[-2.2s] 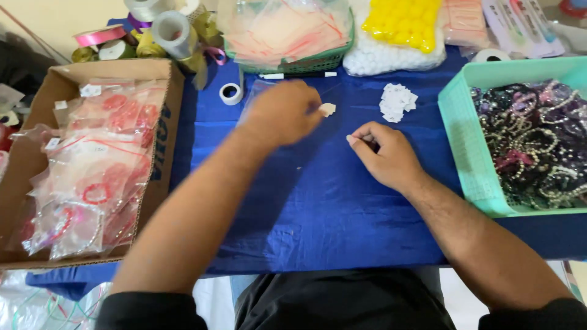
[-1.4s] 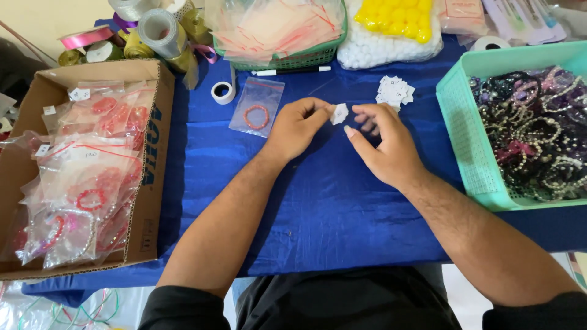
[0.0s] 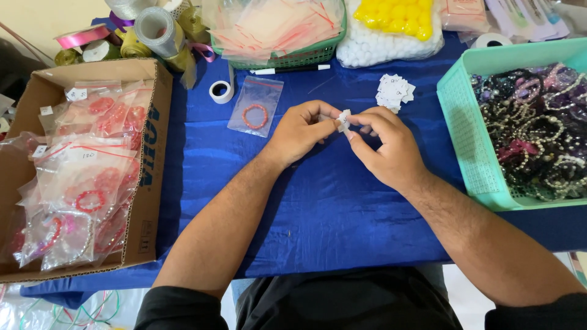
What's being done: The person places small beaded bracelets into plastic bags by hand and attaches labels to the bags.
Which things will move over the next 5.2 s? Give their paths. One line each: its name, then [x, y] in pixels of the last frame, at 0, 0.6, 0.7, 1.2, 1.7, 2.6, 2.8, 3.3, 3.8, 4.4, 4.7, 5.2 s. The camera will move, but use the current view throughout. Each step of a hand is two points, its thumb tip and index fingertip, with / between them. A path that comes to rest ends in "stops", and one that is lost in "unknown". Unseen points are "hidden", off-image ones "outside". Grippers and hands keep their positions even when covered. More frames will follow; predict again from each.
small clump of white labels: [343, 121] [344, 128] [342, 130] [339, 132] [339, 130] [344, 127] [347, 128] [347, 131] [344, 134] [344, 135] [343, 134] [341, 125]
left hand: [338, 122]/[341, 119] [336, 127]/[343, 121] [335, 126]/[343, 121] [334, 122]/[340, 104] [333, 123]/[339, 101] [336, 123]/[344, 113] [333, 125]/[342, 125] [340, 125]/[343, 128] [336, 126]/[342, 131] [337, 127]/[340, 134] [336, 125]/[339, 132] [333, 118]/[338, 122]
right hand: [349, 136]/[350, 120] [347, 138]/[342, 120] [348, 141]/[343, 124] [346, 144]/[346, 126] [346, 143]/[350, 129] [357, 129]/[358, 118] [358, 129]/[360, 119] [356, 130]/[357, 122] [352, 132]/[356, 128] [351, 135]/[356, 130] [351, 134]/[358, 133] [362, 129]/[369, 123]

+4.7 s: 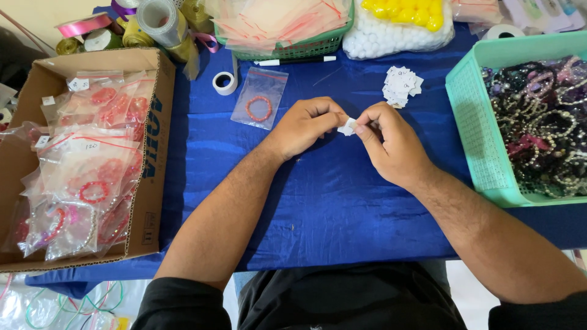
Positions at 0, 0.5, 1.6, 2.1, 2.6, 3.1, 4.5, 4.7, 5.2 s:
clear bag with red bracelet: [260, 99] [260, 99] [260, 99] [260, 99] [260, 99] [248, 94] [349, 141] [349, 140] [347, 144]
small clump of white labels: [348, 127] [346, 119] [351, 121] [354, 119] [352, 118] [361, 114] hidden hidden hidden
left hand: [340, 118]/[344, 125] [338, 111]/[343, 116] [348, 120]/[336, 122] [348, 119]/[343, 119] [347, 120]/[333, 112] [306, 97]/[294, 84] [352, 122]/[355, 119] stops
right hand: [356, 128]/[363, 126] [368, 122]/[374, 117] [369, 123]/[361, 119] [370, 125]/[362, 128] [357, 126]/[357, 128] [363, 117]/[374, 118] [369, 117]/[368, 115] [366, 118]/[362, 115] [362, 120]/[363, 116]

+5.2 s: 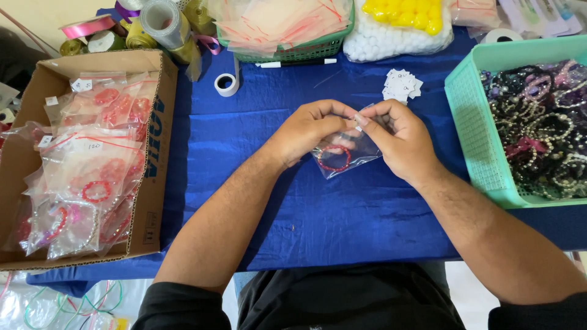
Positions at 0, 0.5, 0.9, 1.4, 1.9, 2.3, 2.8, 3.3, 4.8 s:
clear bag with red bracelet: [347, 146] [348, 147] [346, 142] [180, 110] [88, 188] [91, 189] [96, 190] stops
single white price label: [358, 126] [361, 120] [355, 119] [190, 65] hidden hidden hidden hidden hidden
left hand: [350, 122]/[356, 119] [352, 129]/[354, 133] [344, 126]/[350, 128] [183, 77]/[191, 80] [100, 177]/[77, 168] [173, 111]/[149, 88] [337, 148]/[321, 114] [331, 148]/[315, 113] [321, 148]/[310, 111]
right hand: [362, 122]/[363, 118] [368, 120]/[374, 102] [369, 113]/[380, 95] [363, 122]/[372, 108] [360, 124]/[367, 114] [365, 128]/[370, 117] [369, 127]/[375, 112] [367, 121]/[375, 105] [540, 73]/[554, 69]

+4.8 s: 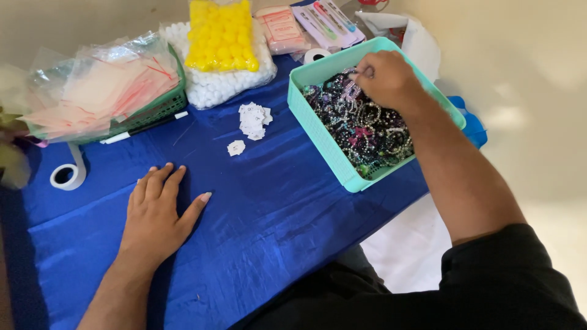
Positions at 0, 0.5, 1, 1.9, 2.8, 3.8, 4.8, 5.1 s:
black beaded bracelet: [358, 77] [365, 40] [208, 167] [196, 175] [225, 210] [186, 185] [198, 180] [192, 186]
left hand: [204, 199]/[179, 168] [207, 199]/[181, 168] [208, 195]/[190, 169] [219, 204]/[197, 203] [222, 212]/[215, 178] [183, 178]/[178, 180] [191, 180]/[195, 183] [181, 179]/[186, 179]
right hand: [354, 79]/[362, 74] outside/[376, 1] [231, 110]/[232, 117] [225, 153]/[197, 143] [226, 181]/[223, 185] [210, 185]/[214, 185] [228, 163]/[226, 162] [226, 178]/[222, 172]

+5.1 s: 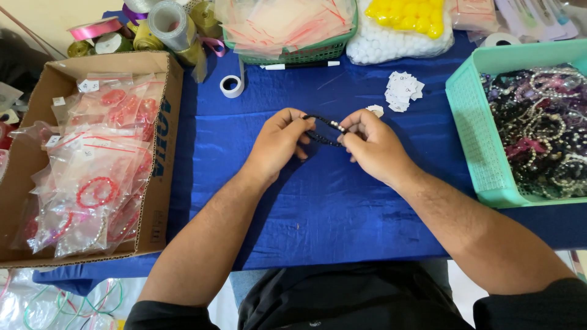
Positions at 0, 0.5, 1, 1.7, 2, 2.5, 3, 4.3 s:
black beaded bracelet: [324, 130] [324, 142] [324, 144] [325, 146] [325, 146] [325, 146] hidden hidden
small clear zip bag: hidden hidden hidden hidden [289, 10] [327, 125] [322, 135] [310, 163]
left hand: [308, 121]/[312, 124] [308, 139]/[301, 125] [308, 124]/[299, 116] [287, 44]/[270, 42] outside/[284, 16] [328, 103]/[314, 129] [332, 153]/[319, 113] [326, 145]/[331, 137]
right hand: [345, 136]/[343, 129] [340, 150]/[342, 135] [339, 147]/[341, 129] [338, 145]/[340, 129] [341, 138]/[345, 122] [327, 151]/[336, 123] [335, 137]/[340, 133] [326, 171]/[321, 128]

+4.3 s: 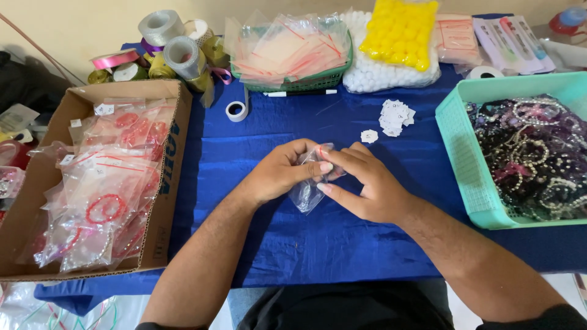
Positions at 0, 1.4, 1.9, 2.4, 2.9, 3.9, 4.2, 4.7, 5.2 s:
black beaded bracelet: hidden [335, 173] [341, 167] [339, 167] [333, 163] [326, 161] [325, 162] [317, 166] [314, 169]
small clear zip bag: [310, 182] [287, 167] [301, 180] [313, 188] [312, 184] [315, 181] [317, 183] [314, 179] [312, 178]
left hand: [325, 166]/[330, 158] [307, 162]/[299, 158] [321, 179]/[319, 170] [328, 175]/[329, 175] [325, 172]/[330, 167] [325, 169]/[332, 162] [327, 172]/[334, 163] [324, 164]/[326, 161] [322, 162]/[325, 160]
right hand: [326, 191]/[321, 150] [336, 164]/[337, 158] [341, 150]/[337, 146] [338, 157]/[334, 150] [356, 149]/[345, 128] [341, 158]/[343, 141] [340, 159]/[343, 130] [338, 169]/[326, 152] [335, 172]/[330, 156]

